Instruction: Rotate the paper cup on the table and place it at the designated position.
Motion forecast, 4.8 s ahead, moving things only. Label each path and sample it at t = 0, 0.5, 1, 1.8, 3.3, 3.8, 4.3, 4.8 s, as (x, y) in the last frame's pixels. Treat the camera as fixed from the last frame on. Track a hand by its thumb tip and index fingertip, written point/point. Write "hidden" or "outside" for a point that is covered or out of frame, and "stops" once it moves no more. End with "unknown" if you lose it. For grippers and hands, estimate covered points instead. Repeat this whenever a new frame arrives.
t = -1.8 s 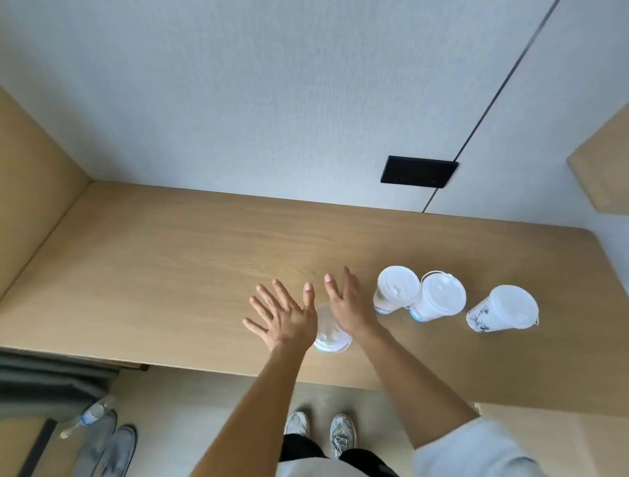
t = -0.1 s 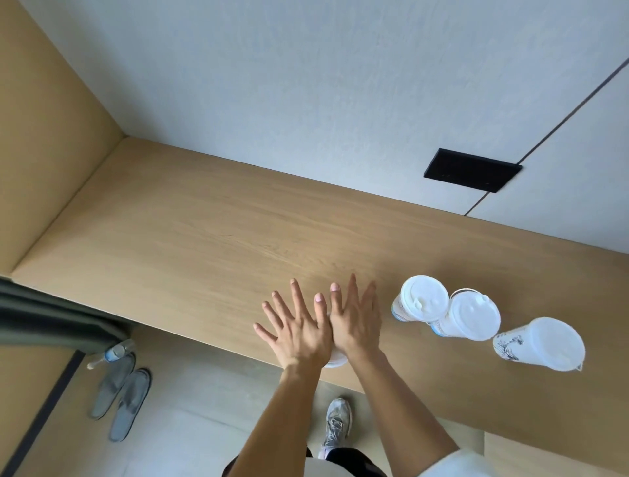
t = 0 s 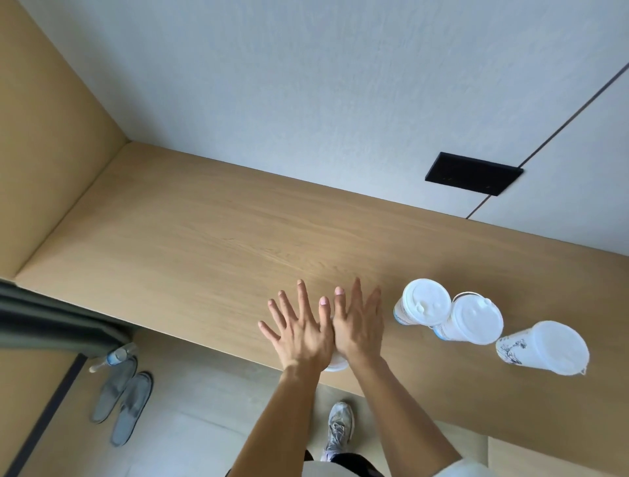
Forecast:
white lidded paper cup: (335, 354) (318, 347) (318, 345) (302, 336) (369, 369) (375, 378) (388, 379) (420, 385)
left hand: (323, 301)/(297, 280) (335, 291)/(323, 264) (296, 306)/(277, 291) (319, 391)/(269, 314) (330, 344)/(332, 329) (330, 351)/(332, 331) (341, 359)/(340, 335) (367, 364)/(365, 338)
right hand: (338, 290)/(355, 289) (344, 320)/(366, 324) (335, 292)/(353, 291) (269, 349)/(279, 307) (417, 340)/(401, 317) (427, 357)/(409, 326) (438, 357)/(427, 324) (474, 373)/(449, 337)

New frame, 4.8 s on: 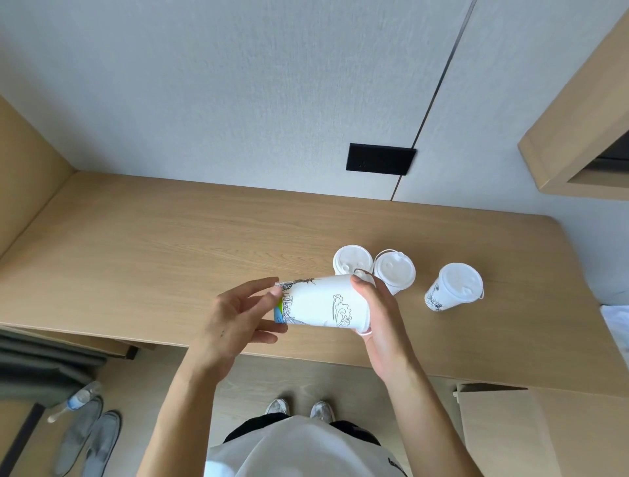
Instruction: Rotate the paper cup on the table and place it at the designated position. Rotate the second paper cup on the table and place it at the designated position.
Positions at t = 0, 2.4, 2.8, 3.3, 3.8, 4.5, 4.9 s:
white lidded paper cup: (323, 302) (275, 270) (277, 245) (260, 243) (265, 246) stops
white lidded paper cup: (353, 263) (353, 263) (353, 263) (353, 263) (353, 263) (341, 275) (315, 313)
left hand: (279, 292)/(281, 278) (264, 291)/(238, 231) (278, 296)/(257, 233) (262, 289)/(246, 245) (272, 324)/(257, 282) (335, 318)/(321, 261) (310, 366)/(293, 304)
right hand: (353, 276)/(345, 265) (282, 251)/(284, 244) (256, 242)/(278, 216) (241, 249)/(257, 222) (249, 255)/(279, 214) (332, 293)/(340, 241) (305, 349)/(312, 286)

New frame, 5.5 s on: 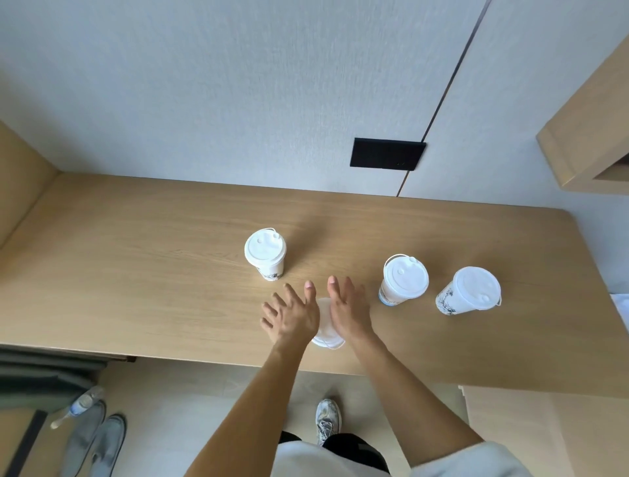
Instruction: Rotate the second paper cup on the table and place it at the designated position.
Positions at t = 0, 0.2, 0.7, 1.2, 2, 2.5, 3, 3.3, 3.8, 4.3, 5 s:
white lidded paper cup: (328, 324) (328, 325) (327, 326) (331, 326) (322, 322) (326, 323) (323, 322) (324, 318) (319, 313) (327, 307) (306, 316)
left hand: (306, 285)/(285, 286) (307, 293)/(287, 291) (317, 286)/(307, 280) (329, 273)/(322, 278) (338, 279)/(317, 276) (307, 284)/(288, 283) (315, 274)/(305, 271) (320, 293)/(307, 275) (336, 352)/(297, 296) (330, 351)/(309, 301) (266, 300)/(269, 294)
right hand: (337, 305)/(332, 293) (330, 302)/(329, 291) (349, 285)/(345, 291) (363, 285)/(359, 287) (354, 303)/(348, 311) unknown

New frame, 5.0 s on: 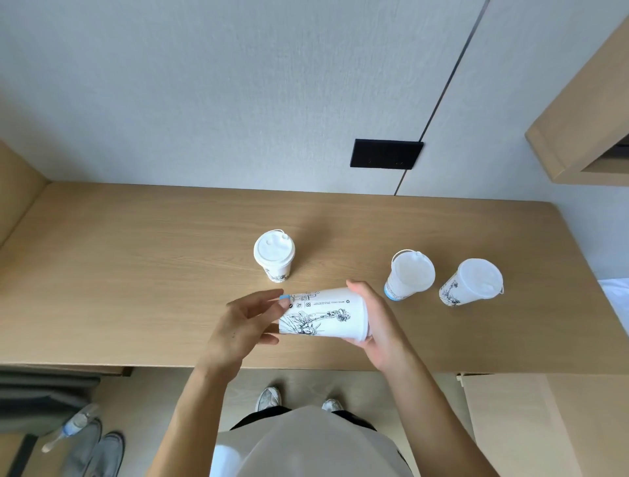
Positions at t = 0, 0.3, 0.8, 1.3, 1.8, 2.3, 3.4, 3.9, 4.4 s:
white lidded paper cup: (324, 314) (316, 305) (304, 302) (302, 303) (299, 302) (303, 298) (304, 303) (296, 299) (287, 296)
left hand: (287, 299)/(287, 294) (274, 297)/(280, 290) (265, 300)/(266, 285) (259, 292)/(265, 291) (256, 288)/(262, 286) (260, 287)/(265, 283) (267, 292)/(266, 275) (393, 347)/(366, 270) (283, 328)/(235, 269)
right hand: (342, 285)/(337, 293) (336, 277)/(334, 275) (328, 276)/(325, 275) (325, 279)/(325, 273) (320, 280)/(319, 274) (326, 276)/(323, 268) (327, 278)/(326, 270) unknown

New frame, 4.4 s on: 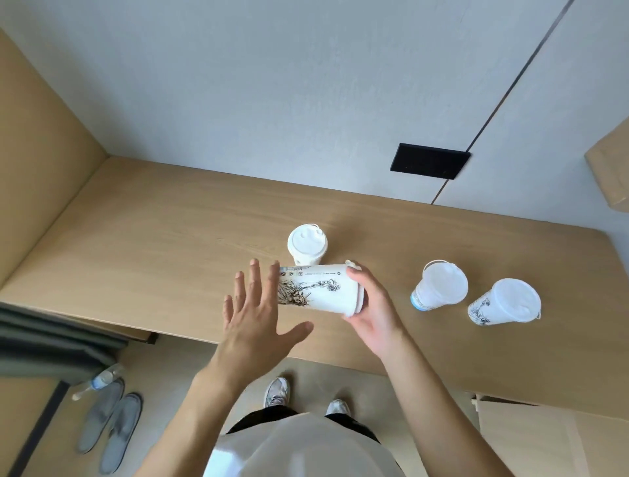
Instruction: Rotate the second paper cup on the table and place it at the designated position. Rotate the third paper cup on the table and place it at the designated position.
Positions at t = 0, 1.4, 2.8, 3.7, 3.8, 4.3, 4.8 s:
white lidded paper cup: (319, 288) (249, 240) (254, 242) stops
white lidded paper cup: (439, 286) (439, 286) (405, 308) (401, 332) (400, 331) (397, 332) (397, 326)
left hand: (313, 318)/(274, 256) (248, 264)/(213, 212) (399, 362)/(388, 298) (390, 287)/(362, 288) (386, 289)/(355, 287) (394, 281)/(374, 268) (383, 279)/(357, 279)
right hand: (342, 270)/(337, 262) (224, 230)/(262, 196) (393, 321)/(409, 272) (424, 279)/(428, 280) (418, 277)/(430, 282) (427, 290)/(436, 298) (420, 285)/(433, 285)

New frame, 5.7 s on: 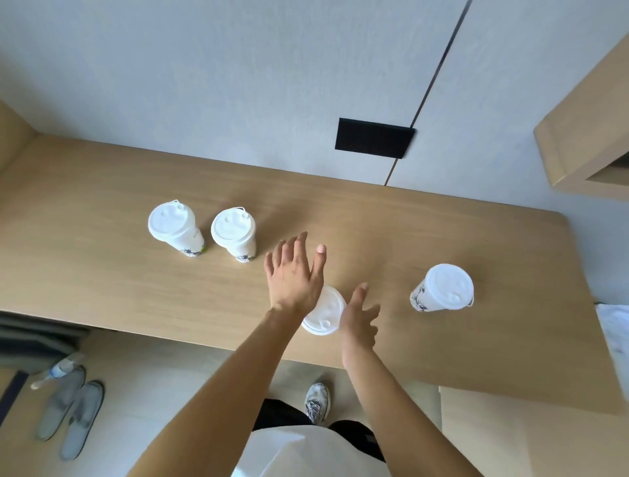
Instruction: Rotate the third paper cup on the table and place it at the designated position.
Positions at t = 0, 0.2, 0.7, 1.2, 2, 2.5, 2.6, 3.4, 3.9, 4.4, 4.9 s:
white lidded paper cup: (322, 311) (323, 310) (319, 308) (314, 299) (318, 289) (339, 316) (338, 320) (341, 321) (347, 318) (348, 316) (350, 313)
left hand: (319, 247)/(301, 236) (304, 264)/(278, 262) (301, 271)/(288, 263) (321, 324)/(277, 263) (330, 341)/(296, 286) (303, 294)/(315, 301) (300, 298)/(313, 305) (300, 305)/(301, 298) (305, 308)/(305, 290) (305, 302)/(307, 289) (307, 298)/(310, 291)
right hand: (364, 284)/(375, 305) (343, 255)/(360, 257) (337, 253)/(342, 268) (319, 270)/(343, 249) (300, 286)/(319, 263) (360, 284)/(352, 297) (361, 287)/(352, 299) (373, 300)/(359, 294) (380, 295)/(365, 288) (380, 294)/(368, 286) (384, 290)/(376, 277)

